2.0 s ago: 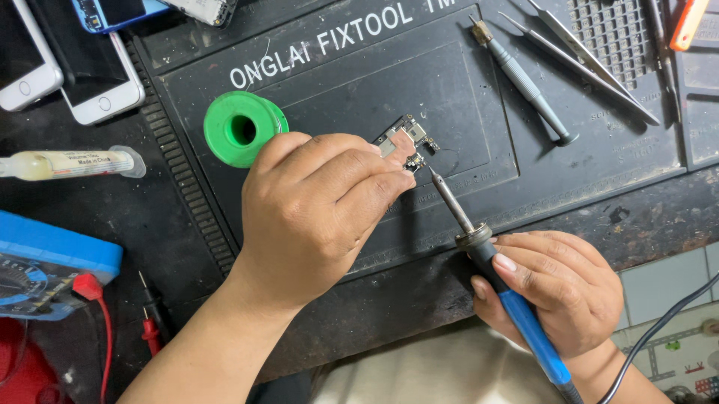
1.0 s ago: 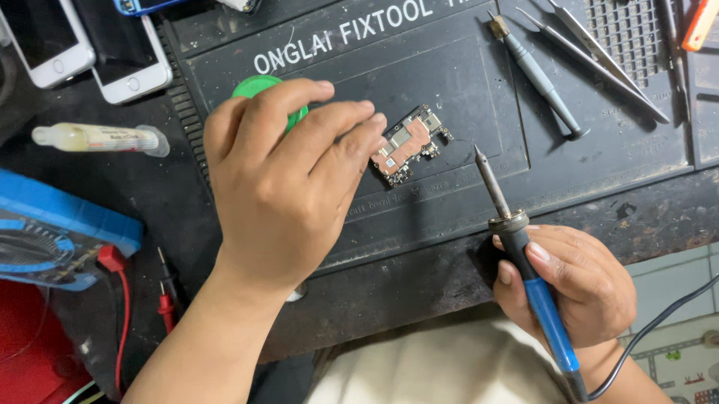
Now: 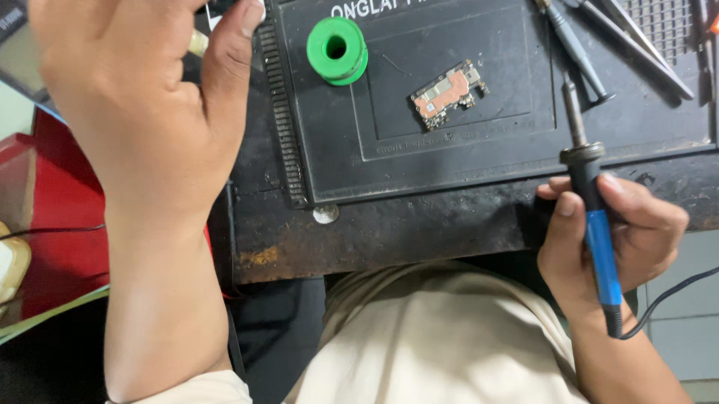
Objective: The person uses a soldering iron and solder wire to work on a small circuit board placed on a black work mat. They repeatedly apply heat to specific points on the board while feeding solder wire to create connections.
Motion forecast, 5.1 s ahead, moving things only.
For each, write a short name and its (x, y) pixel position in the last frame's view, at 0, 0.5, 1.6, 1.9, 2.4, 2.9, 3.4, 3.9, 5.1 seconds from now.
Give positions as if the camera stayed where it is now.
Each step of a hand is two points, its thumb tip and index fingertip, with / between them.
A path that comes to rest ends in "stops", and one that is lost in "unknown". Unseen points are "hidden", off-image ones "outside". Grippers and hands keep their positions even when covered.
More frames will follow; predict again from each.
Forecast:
blue-handled soldering iron: (593, 202) (610, 200) (618, 204) (627, 132) (636, 90) (677, 96) (651, 179) (530, 211) (527, 208)
short piece of solder wire: hidden hidden hidden hidden (508, 122) (543, 105) hidden hidden hidden
left hand: outside/(212, 4) (288, 177)/(281, 181) (377, 207)/(383, 209) (484, 169)/(473, 179) (493, 124)/(483, 137) (544, 133)/(539, 118) (445, 97)/(465, 96) (452, 87)/(451, 101) (452, 80)/(453, 95)
right hand: (572, 196)/(615, 194) (590, 196)/(627, 187) (591, 213)/(575, 202) (533, 165)/(608, 136) (526, 131)/(627, 94) (565, 114)/(670, 104) (699, 211)/(608, 146) (512, 212)/(535, 194) (508, 215)/(530, 192)

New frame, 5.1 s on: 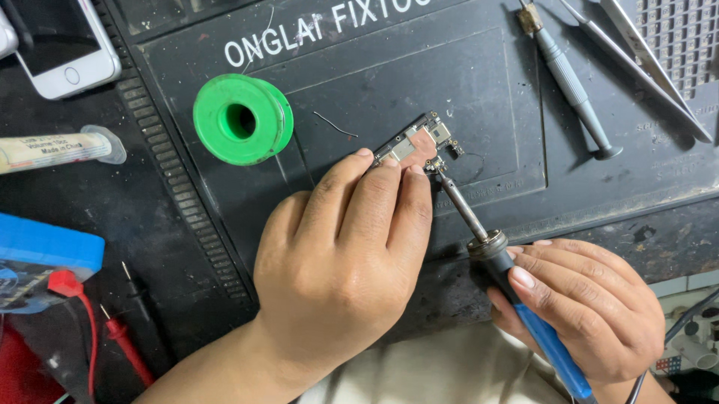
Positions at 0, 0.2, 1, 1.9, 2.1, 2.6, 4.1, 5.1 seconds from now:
blue-handled soldering iron: (512, 290) (512, 289) (517, 291) (517, 291) (520, 292) (693, 255) (677, 221) (540, 289)
short piece of solder wire: hidden hidden hidden hidden hidden hidden (505, 246) (446, 173)
left hand: (407, 168)/(411, 183) (407, 170)/(409, 189) (418, 179)/(414, 191) (399, 164)/(418, 187) (406, 163)/(415, 192) (480, 275)/(478, 271) (498, 267)/(493, 247) (426, 174)/(425, 179)
right hand: (490, 294)/(514, 273) (492, 294)/(516, 273) (495, 293)/(521, 274) (496, 287)/(525, 269) (499, 286)/(528, 269) (518, 287)/(622, 300) (530, 247)/(630, 267) (517, 287)/(551, 275)

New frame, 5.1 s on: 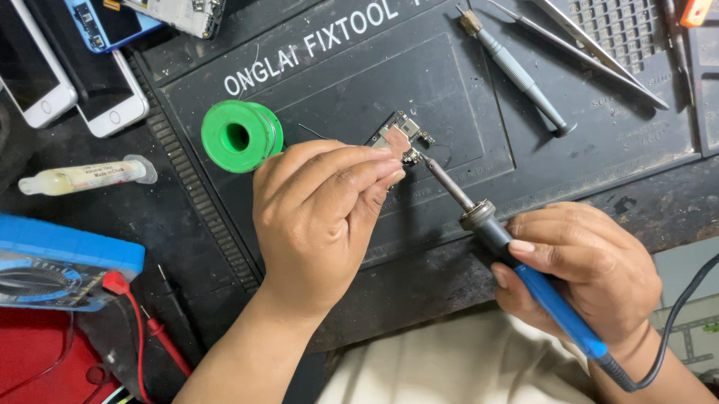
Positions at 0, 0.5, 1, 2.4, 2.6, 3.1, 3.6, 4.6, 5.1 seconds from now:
blue-handled soldering iron: (518, 263) (511, 268) (505, 266) stops
left hand: (391, 165)/(393, 170) (394, 161)/(398, 164) (401, 156)/(400, 160) stops
right hand: (498, 264)/(525, 249) (491, 268)/(518, 254) (486, 269)/(509, 256) stops

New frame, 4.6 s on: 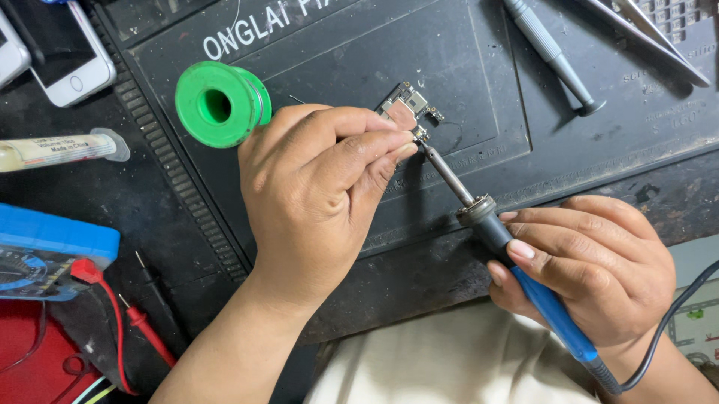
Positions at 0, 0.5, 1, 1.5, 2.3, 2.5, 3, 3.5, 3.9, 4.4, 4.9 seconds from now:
blue-handled soldering iron: (513, 261) (514, 264) (526, 274) (658, 216) (631, 199) stops
right hand: (489, 260)/(519, 251) (488, 265)/(519, 252) (506, 277)/(534, 260) (617, 269)/(614, 239) (557, 214)/(587, 220) (556, 214)/(586, 219) stops

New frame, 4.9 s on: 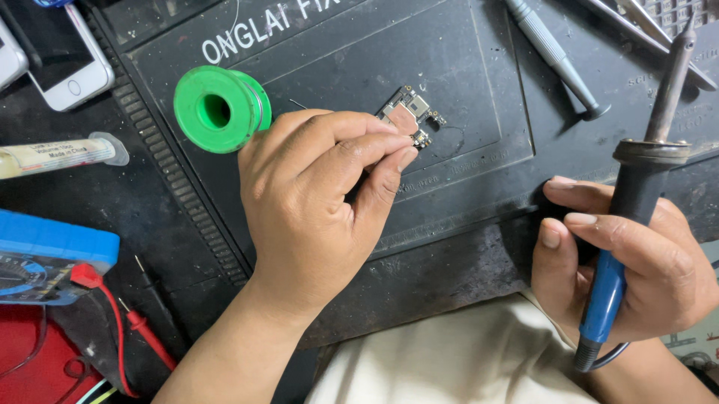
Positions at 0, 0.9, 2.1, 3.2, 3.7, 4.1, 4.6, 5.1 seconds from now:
blue-handled soldering iron: (631, 203) (634, 203) (633, 241) (631, 247) (638, 253) (624, 252) (657, 258) (639, 292)
small circuit board: (404, 117) (404, 117) (404, 117) (404, 117) (404, 117) (404, 117) (404, 117) (391, 106)
green solder spool: (221, 109) (221, 109) (221, 109) (221, 109) (229, 191) (234, 214) (159, 135) (159, 135)
right hand: (555, 219)/(589, 223) (557, 219)/(590, 218) (571, 235)/(586, 238) (565, 251)/(582, 248) (574, 262)/(593, 251) (560, 252)/(580, 252) (580, 265)/(602, 266) (648, 380)/(698, 281)

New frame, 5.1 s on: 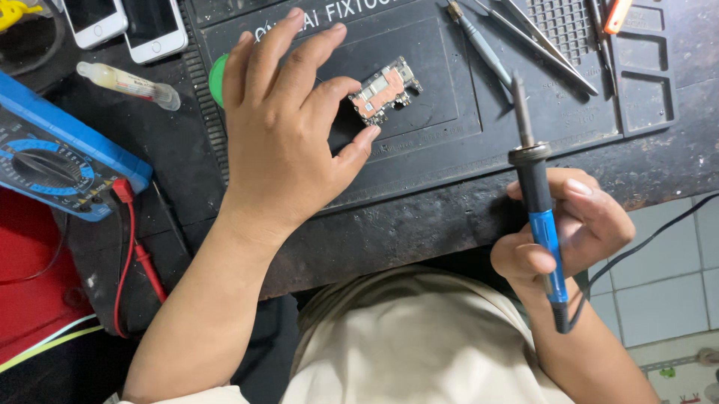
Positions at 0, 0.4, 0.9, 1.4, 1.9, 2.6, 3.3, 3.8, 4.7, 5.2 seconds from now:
blue-handled soldering iron: (538, 202) (532, 205) (508, 203) (504, 201) (503, 202) (510, 205) (506, 205) (503, 206) (529, 205) (524, 200)
small circuit board: (383, 92) (336, 54) (340, 60) (339, 58) (342, 64) (346, 74) (343, 77) (343, 82) (353, 92) (361, 93)
left hand: (370, 126)/(350, 93) (332, 99)/(306, 69) (344, 105)/(318, 78) (349, 101)/(317, 79) (361, 107)/(320, 85) (371, 118)/(322, 96) (355, 103)/(318, 95) (337, 119)/(346, 61) (373, 136)/(334, 90) (357, 131)/(361, 94)
right hand: (542, 257)/(576, 197) (502, 207)/(531, 183) (479, 199)/(498, 188) (473, 196)/(492, 186) (474, 196)/(493, 188) (480, 198)/(499, 189) (474, 198)/(494, 189) (470, 197)/(492, 192) (501, 197)/(522, 188) (496, 198)/(513, 185)

